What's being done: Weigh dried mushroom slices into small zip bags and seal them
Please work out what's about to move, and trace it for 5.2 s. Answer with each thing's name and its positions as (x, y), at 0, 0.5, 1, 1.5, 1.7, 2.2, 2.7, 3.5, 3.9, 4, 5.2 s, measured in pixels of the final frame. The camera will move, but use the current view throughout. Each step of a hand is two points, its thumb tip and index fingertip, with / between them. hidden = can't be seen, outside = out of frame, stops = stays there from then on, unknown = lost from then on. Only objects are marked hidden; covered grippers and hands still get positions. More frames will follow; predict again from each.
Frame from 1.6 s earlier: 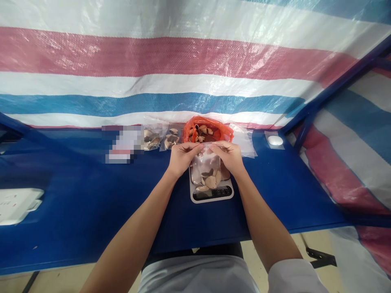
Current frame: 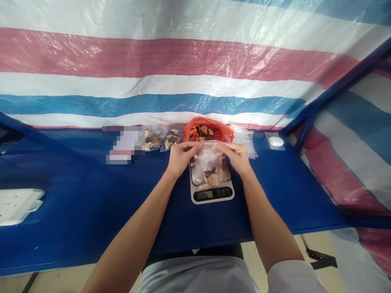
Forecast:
clear zip bag filled with mushroom slices: (208, 166) (207, 165) (207, 167) (205, 162) (197, 157) (173, 138) (173, 136) stops
left hand: (203, 145)/(202, 146) (203, 145)/(202, 145) (203, 146)/(202, 146) (198, 141)/(197, 146) (187, 134)/(187, 139) (153, 129)/(156, 129) (155, 141)/(159, 138) (154, 144)/(161, 139) (155, 142)/(159, 136) (156, 142)/(159, 136) (182, 167)/(181, 154)
right hand: (217, 145)/(213, 146) (216, 145)/(213, 148) (215, 146)/(214, 147) (216, 142)/(212, 145) (204, 145)/(202, 145) (173, 127)/(175, 129) (178, 124)/(176, 117) (164, 143)/(164, 136) (165, 141)/(165, 135) (167, 141)/(165, 135) (231, 164)/(228, 154)

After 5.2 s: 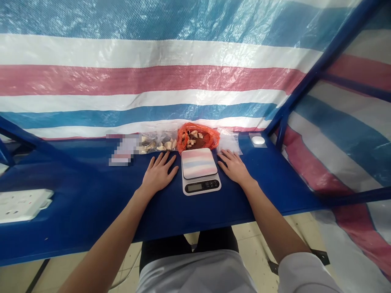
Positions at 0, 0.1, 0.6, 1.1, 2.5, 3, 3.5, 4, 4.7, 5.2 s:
small clear zip bag: hidden hidden hidden (228, 144) (205, 149) (195, 149) (184, 152) (178, 156) (179, 160) (180, 155)
left hand: (176, 167)/(175, 155) (176, 167)/(175, 155) (176, 167)/(175, 155) (176, 167)/(175, 156) (187, 152)/(188, 148) (186, 143)/(188, 144) (175, 142)/(172, 136) (173, 146)/(177, 142) (185, 134)/(184, 146) (187, 143)/(185, 148)
right hand: (219, 161)/(217, 154) (219, 162)/(217, 154) (220, 162)/(217, 155) (222, 150)/(221, 144) (210, 142)/(208, 143) (201, 140)/(202, 142) (199, 133)/(190, 137) (188, 137)/(189, 136) (188, 145)/(187, 143) (187, 141)/(187, 144)

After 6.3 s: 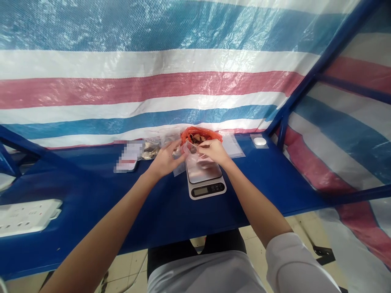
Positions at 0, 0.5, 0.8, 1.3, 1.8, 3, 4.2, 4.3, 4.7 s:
small clear zip bag: (186, 159) (189, 156) (190, 157) (188, 159) (187, 155) (178, 152) (187, 154) stops
pale dried mushroom slice: hidden hidden hidden hidden hidden hidden (189, 139) (189, 141) (187, 146)
left hand: (189, 154)/(184, 141) (197, 158)/(190, 137) (197, 157)/(189, 139) (197, 158)/(191, 139) (199, 152)/(192, 138) (187, 144)/(180, 135) (197, 147)/(192, 135) stops
right hand: (195, 150)/(194, 151) (193, 149)/(193, 150) (197, 143)/(194, 143) (190, 150)/(190, 154) (187, 145)/(187, 148) (189, 141)/(187, 141) (191, 139)/(189, 141) (189, 141)/(190, 144) (188, 146)/(190, 149)

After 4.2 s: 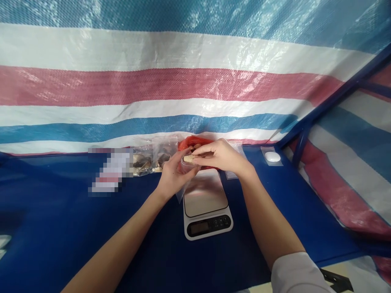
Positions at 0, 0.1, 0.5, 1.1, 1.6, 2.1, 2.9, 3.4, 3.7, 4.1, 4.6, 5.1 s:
small clear zip bag: (185, 177) (185, 177) (184, 179) (185, 179) (186, 180) (187, 174) (186, 177) (186, 176) (183, 177) (176, 173) (168, 170) (168, 169)
left hand: (199, 168)/(194, 150) (199, 169)/(193, 150) (198, 170)/(192, 150) (199, 170)/(193, 152) (198, 170)/(192, 151) (197, 173)/(187, 151) (194, 171)/(192, 156) (194, 170)/(192, 155) (192, 171)/(191, 155) (185, 166)/(182, 151) (178, 160)/(174, 148) (178, 159)/(174, 148)
right hand: (191, 160)/(189, 161) (189, 162)/(190, 165) (188, 166)/(190, 169) (198, 163)/(201, 169) (198, 165)/(194, 170) (195, 158)/(195, 163) (189, 164)/(189, 171) (193, 159)/(190, 162) (193, 162)/(195, 166) (198, 154)/(193, 154) (182, 161)/(179, 161) (187, 161)/(184, 158)

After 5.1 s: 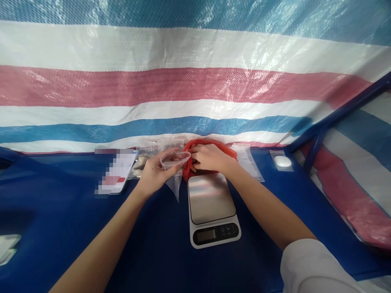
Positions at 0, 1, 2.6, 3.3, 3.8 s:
small clear zip bag: (175, 173) (175, 172) (188, 182) (182, 178) (182, 177)
left hand: (185, 163)/(181, 151) (186, 163)/(181, 152) (201, 177)/(198, 158) (195, 170)/(191, 151) (194, 171)/(190, 151)
right hand: (193, 164)/(190, 160) (194, 163)/(192, 163) (199, 168)/(193, 170) (201, 165)/(201, 162) (201, 166)/(199, 160)

